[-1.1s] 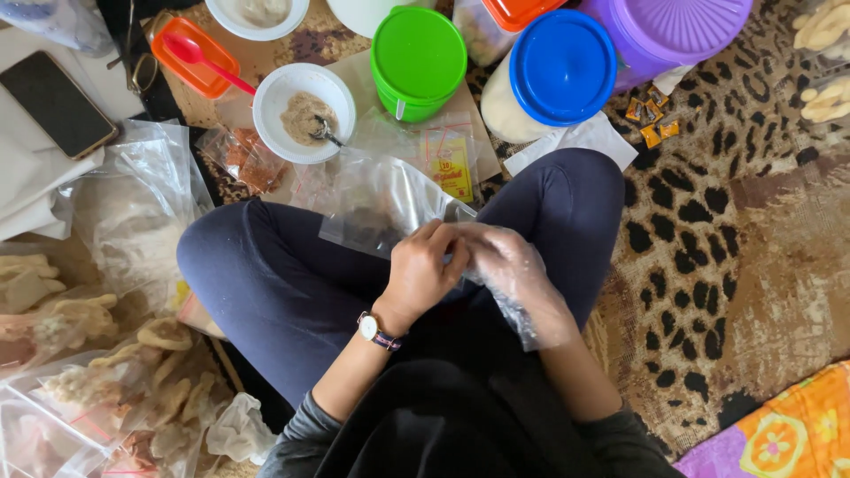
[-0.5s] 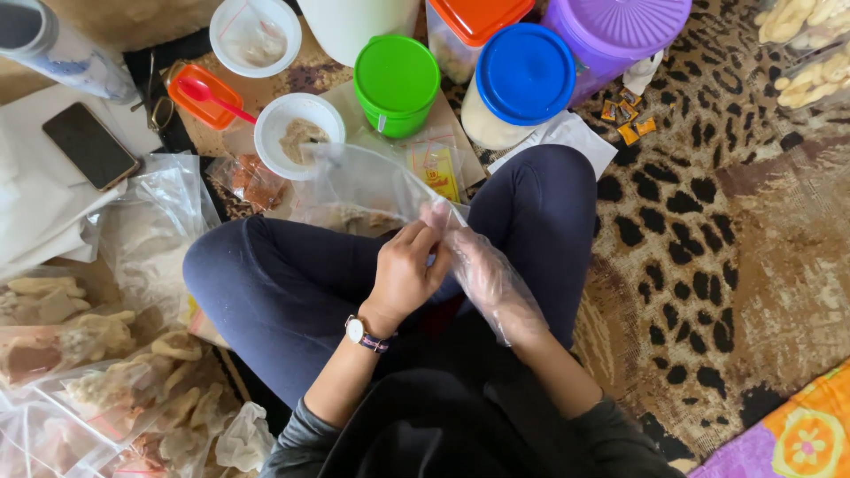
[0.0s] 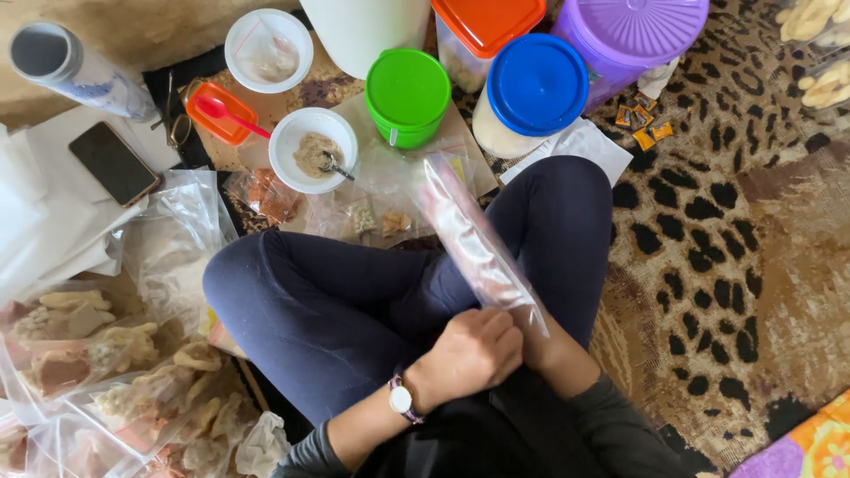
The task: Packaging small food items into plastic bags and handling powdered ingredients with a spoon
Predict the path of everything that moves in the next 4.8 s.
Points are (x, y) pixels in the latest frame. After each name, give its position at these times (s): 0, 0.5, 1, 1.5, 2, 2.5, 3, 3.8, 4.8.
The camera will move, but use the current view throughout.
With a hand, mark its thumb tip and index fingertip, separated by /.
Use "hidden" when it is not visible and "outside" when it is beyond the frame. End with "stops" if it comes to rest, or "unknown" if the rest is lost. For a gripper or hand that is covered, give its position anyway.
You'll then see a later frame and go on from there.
clear plastic bag: (481, 246) (443, 252) (431, 246) (431, 244) (417, 262) (390, 235) (255, 177) (195, 166) (208, 156)
left hand: (527, 340)/(506, 352) (381, 210)/(373, 191) (406, 220)/(375, 211) (426, 245)/(406, 223) (394, 243)/(397, 242) (411, 237)/(383, 236) (285, 198)/(269, 193) (207, 188)/(232, 184) (241, 177)/(231, 167)
right hand: (435, 253)/(430, 215) (399, 210)/(379, 198) (362, 171)/(343, 161) (384, 183)/(365, 169) (432, 230)/(415, 216) (423, 265)/(405, 252) (393, 283)/(370, 260) (408, 171)/(404, 157) outside

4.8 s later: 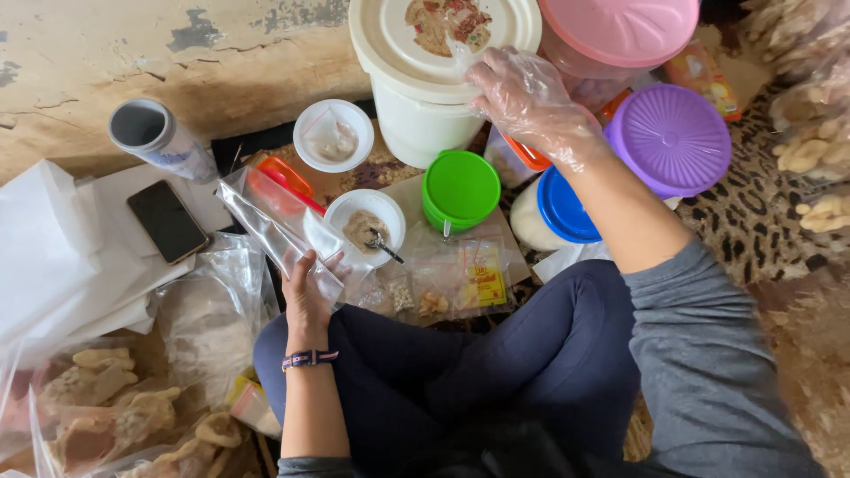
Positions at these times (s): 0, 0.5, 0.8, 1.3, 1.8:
clear plastic bag: (282, 231) (286, 231) (293, 231) stops
white round bucket lid: (445, 32) (621, 38) (679, 106) (656, 152) (666, 125)
left hand: (312, 254)/(296, 240) (317, 255)/(303, 242) (320, 259)/(305, 241) (323, 260)/(308, 241) (321, 252)/(320, 246)
right hand: (480, 103)/(473, 78) (618, 115)/(630, 88) (659, 190)/(667, 171) (656, 235)/(656, 216) (525, 111)/(529, 59)

